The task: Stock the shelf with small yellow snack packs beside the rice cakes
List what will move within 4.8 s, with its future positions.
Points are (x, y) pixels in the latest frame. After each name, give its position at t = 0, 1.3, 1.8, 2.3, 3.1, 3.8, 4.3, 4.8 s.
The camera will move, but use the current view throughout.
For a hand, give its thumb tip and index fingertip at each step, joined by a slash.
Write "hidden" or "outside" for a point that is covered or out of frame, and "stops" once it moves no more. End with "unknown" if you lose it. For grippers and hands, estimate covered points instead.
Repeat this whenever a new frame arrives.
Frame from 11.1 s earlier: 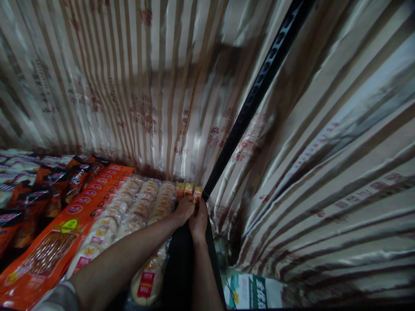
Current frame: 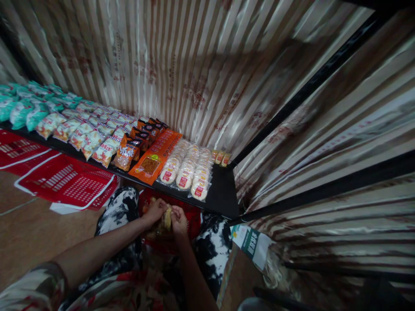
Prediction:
small yellow snack pack: (167, 218) (196, 208) (216, 194) (228, 180) (229, 172) (236, 166) (237, 164) (234, 163)
left hand: (168, 207)/(166, 207) (201, 199)/(200, 195) (216, 187)/(219, 184) (225, 176)/(231, 176) unknown
right hand: (170, 211)/(171, 209) (198, 210)/(197, 206) (218, 197)/(216, 194) (227, 183)/(227, 181) (226, 174)/(228, 171) (233, 168)/(236, 169) (235, 168)/(236, 166) (233, 167)/(234, 165)

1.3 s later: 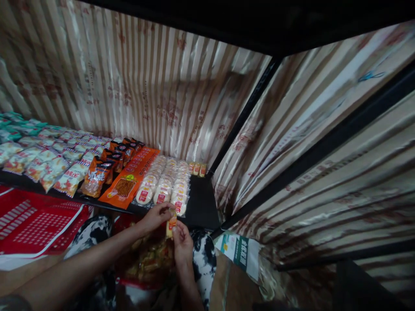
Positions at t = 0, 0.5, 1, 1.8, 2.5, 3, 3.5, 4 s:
small yellow snack pack: (171, 225) (191, 206) (204, 189) (205, 182) (211, 175) (212, 173) stops
left hand: (175, 214)/(175, 210) (192, 199)/(195, 195) (200, 186)/(206, 185) unknown
right hand: (174, 227)/(174, 222) (193, 209)/(193, 206) (203, 193)/(204, 190) (203, 184)/(205, 181) (209, 177)/(212, 178) (210, 176)/(212, 175) stops

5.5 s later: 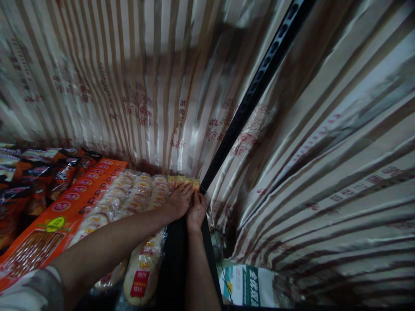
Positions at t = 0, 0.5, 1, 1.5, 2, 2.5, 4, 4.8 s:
left hand: (190, 200)/(193, 193) (186, 212)/(188, 201) (175, 225)/(175, 207) (166, 223)/(170, 204) (165, 222)/(169, 204) (163, 244)/(165, 221) (151, 274)/(159, 241) (145, 284)/(159, 258)
right hand: (193, 198)/(193, 191) (197, 199)/(195, 191) (184, 194)/(181, 189) (175, 194)/(170, 191) (173, 192)/(169, 189) (180, 203)/(173, 197) (170, 199)/(168, 192) (191, 208)/(193, 197)

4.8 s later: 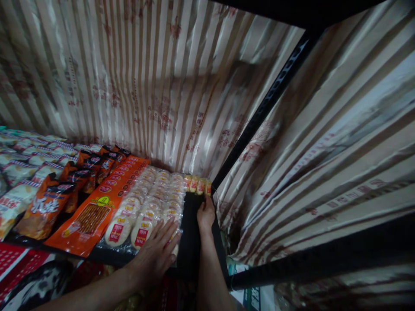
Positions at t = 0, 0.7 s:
left hand: (171, 252)/(182, 234) (185, 232)/(195, 219)

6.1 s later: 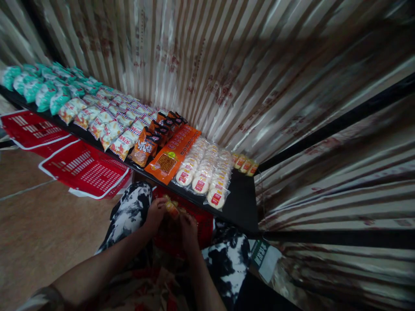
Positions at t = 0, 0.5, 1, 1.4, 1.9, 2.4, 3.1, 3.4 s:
small yellow snack pack: (171, 208) (176, 211) (197, 208) (217, 201) (245, 191) (252, 180) (242, 168) (239, 168)
left hand: (166, 206)/(167, 202) (173, 205)/(173, 203) (201, 203)/(197, 194) (218, 199)/(221, 190) (245, 193)/(250, 186) (250, 180)/(252, 172) (234, 175)/(235, 170) (234, 174)/(235, 170)
right hand: (181, 215)/(179, 216) (181, 220)/(181, 214) (202, 214)/(199, 210) (221, 211)/(217, 205) (238, 202)/(244, 195) (245, 185)/(247, 182) (237, 171)/(243, 171) (236, 171)/(240, 170)

